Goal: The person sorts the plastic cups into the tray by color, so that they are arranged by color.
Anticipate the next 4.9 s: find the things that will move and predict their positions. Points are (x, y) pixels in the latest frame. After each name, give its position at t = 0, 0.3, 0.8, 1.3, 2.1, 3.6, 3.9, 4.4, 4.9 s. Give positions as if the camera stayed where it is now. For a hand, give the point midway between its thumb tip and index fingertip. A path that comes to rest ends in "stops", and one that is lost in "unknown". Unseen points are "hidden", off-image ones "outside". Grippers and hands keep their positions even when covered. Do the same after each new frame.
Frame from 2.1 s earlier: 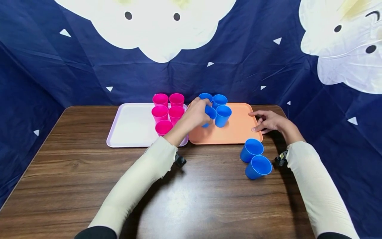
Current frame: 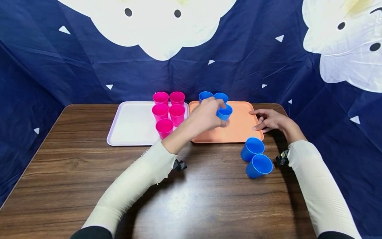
blue plastic cup: (260, 166) (260, 166) (260, 166) (261, 166) (259, 173) (233, 134) (230, 128) stops
left hand: (222, 116) (234, 128) (250, 152) (263, 168) (260, 176) (233, 133) (230, 126) (230, 124) (229, 123)

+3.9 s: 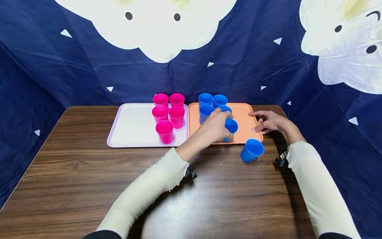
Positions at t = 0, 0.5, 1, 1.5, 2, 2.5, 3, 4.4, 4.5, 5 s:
blue plastic cup: (252, 150) (252, 150) (252, 150) (252, 150) (252, 150) (252, 150) (253, 150) (247, 152) (245, 151) (237, 148)
left hand: (229, 128) (229, 126) (228, 125) (229, 123) (240, 130) (252, 143) (256, 148) (247, 150) (245, 150) (237, 146)

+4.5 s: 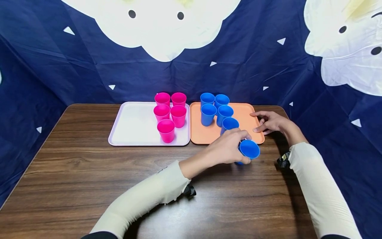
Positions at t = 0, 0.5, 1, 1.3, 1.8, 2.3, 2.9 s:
blue plastic cup: (247, 151) (240, 148) (229, 140) (222, 134) (214, 131) (212, 129) (212, 128)
left hand: (247, 150) (239, 146) (227, 138) (220, 132) (212, 127) (208, 126) (208, 124)

